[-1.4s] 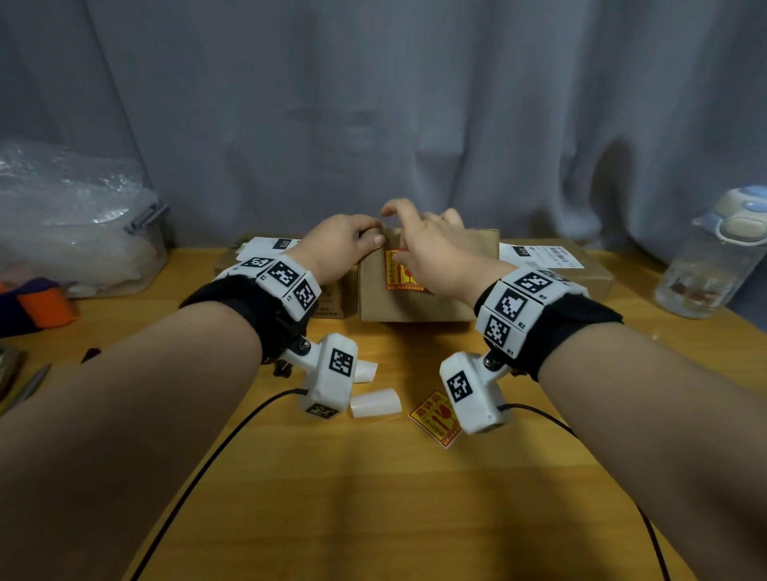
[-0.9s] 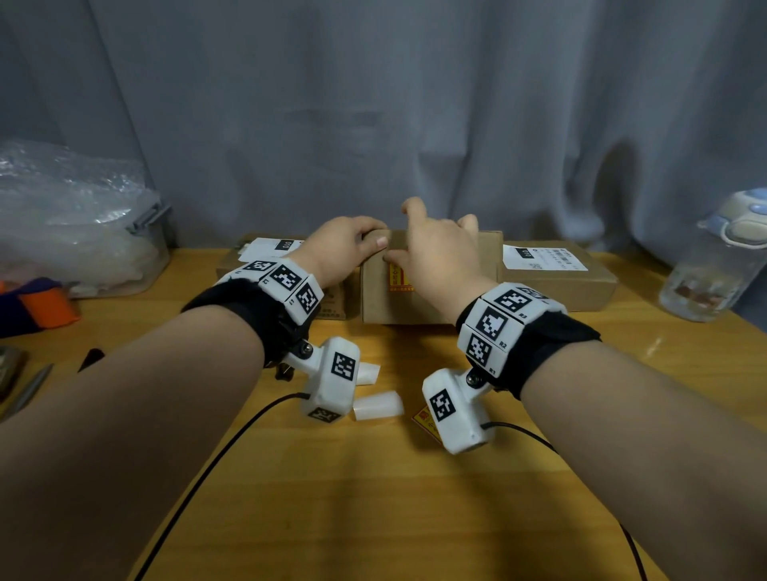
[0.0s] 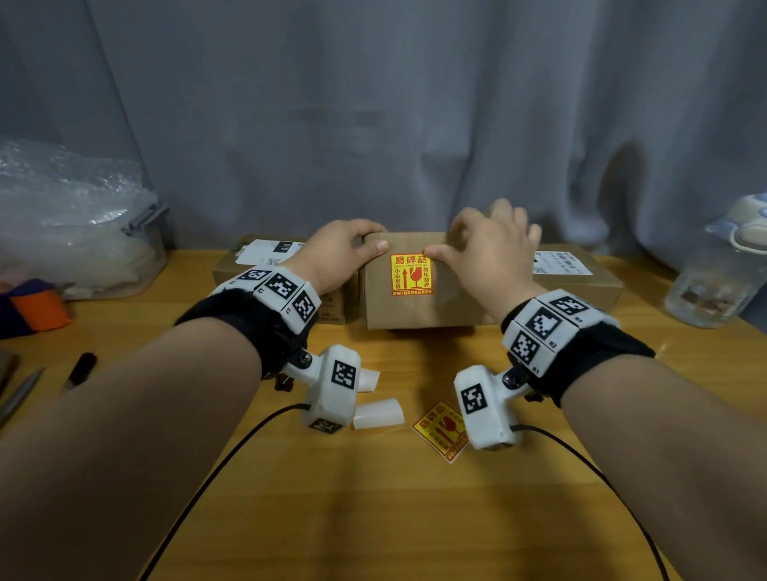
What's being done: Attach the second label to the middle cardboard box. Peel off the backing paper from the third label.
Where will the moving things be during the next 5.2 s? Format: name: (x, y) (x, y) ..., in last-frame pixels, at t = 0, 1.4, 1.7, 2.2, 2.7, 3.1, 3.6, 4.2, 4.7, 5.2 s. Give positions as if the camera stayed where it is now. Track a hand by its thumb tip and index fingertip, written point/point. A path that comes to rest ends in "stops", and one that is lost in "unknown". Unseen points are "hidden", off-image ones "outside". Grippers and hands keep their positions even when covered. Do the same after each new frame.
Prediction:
tall cardboard box: (435, 280) (433, 288) (433, 288) (434, 288) (428, 283) (421, 276) (425, 281) (423, 291) stops
yellow and red fragile sticker: (442, 430) (442, 430) (442, 430) (442, 430) (442, 430) (442, 430) (442, 430) (439, 432) (460, 367) (449, 361)
left hand: (387, 239)/(389, 227) (389, 242)/(391, 235) (390, 242)/(392, 236) (387, 243)/(391, 237) (398, 309)/(386, 261) (405, 263)/(386, 250) (422, 281)/(405, 258) (421, 382)/(410, 372) (418, 357)/(413, 351) (414, 356)/(418, 361)
right hand: (425, 244)/(458, 229) (390, 298)/(430, 242) (387, 267)/(431, 240) (410, 241)/(427, 242) (431, 296)/(437, 248) (417, 272)/(433, 239) (439, 274)/(451, 231) (420, 436)/(470, 428) (446, 366)/(441, 354) (436, 357)/(426, 352)

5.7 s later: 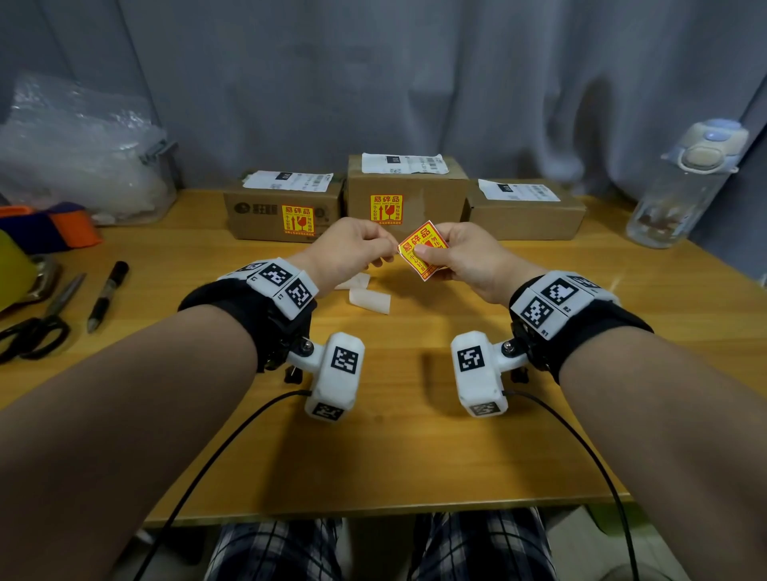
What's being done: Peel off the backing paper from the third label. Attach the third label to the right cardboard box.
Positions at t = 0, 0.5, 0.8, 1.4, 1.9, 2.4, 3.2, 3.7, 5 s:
yellow and red fragile sticker: (425, 250) (425, 251) (425, 250) (425, 251) (404, 248) (394, 263) (432, 239) (426, 230) (539, 209)
white sticker backing paper: hidden hidden hidden hidden hidden (393, 266) (391, 277) (398, 284) hidden
left hand: (396, 242)/(401, 250) (395, 243)/(399, 253) (395, 244)/(400, 253) (397, 245)/(401, 255) (401, 244)/(404, 250) (402, 241)/(404, 249) (379, 260)/(376, 264) (430, 259)/(412, 224) (509, 223)/(474, 190)
right hand: (412, 250)/(406, 249) (412, 251)/(407, 249) (414, 251)/(407, 250) (413, 251)/(405, 249) (405, 246)/(424, 224) (406, 240)/(405, 248) (455, 227)/(451, 242) (440, 220)/(440, 240) (540, 214)/(545, 217)

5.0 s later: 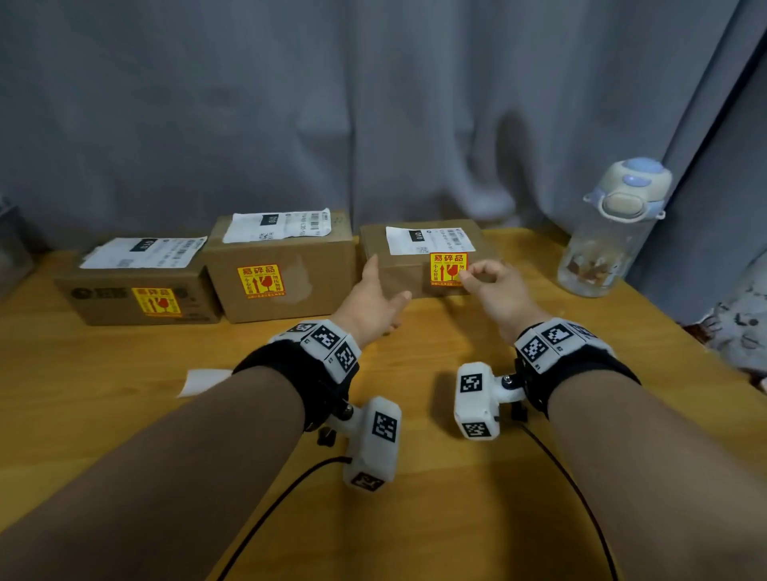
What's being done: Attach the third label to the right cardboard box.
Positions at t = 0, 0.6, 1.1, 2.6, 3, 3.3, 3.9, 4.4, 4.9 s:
yellow and red fragile sticker: (448, 270) (484, 262) (489, 257) (448, 291) (450, 291) (451, 285) (447, 284) (449, 292) (453, 285)
small flat cardboard box: (428, 256) (462, 273) (454, 280) stops
left hand: (411, 292)/(374, 250) (405, 311)/(395, 218) (390, 315)/(386, 250) (392, 316)/(432, 259) (392, 321)/(429, 261) (394, 316)/(426, 258) (394, 321)/(404, 254) stops
right hand: (451, 274)/(455, 280) (490, 261)/(497, 265) (493, 252)/(508, 271) (454, 286)/(459, 307) (439, 266)/(473, 309) (463, 261)/(499, 302) (421, 300)/(456, 254) (417, 263)/(460, 268) (463, 288)/(473, 251)

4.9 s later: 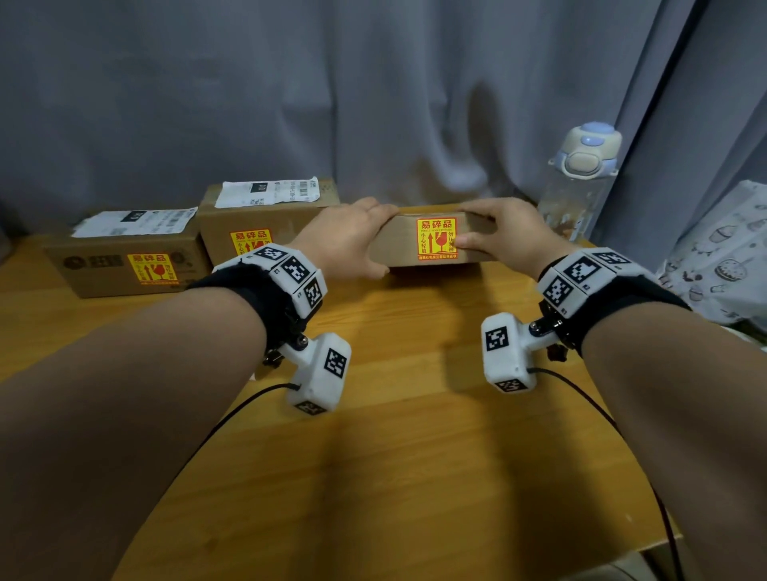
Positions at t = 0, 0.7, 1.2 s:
right hand: (447, 238)/(454, 207) (413, 216)/(456, 217) (444, 250)/(461, 212)

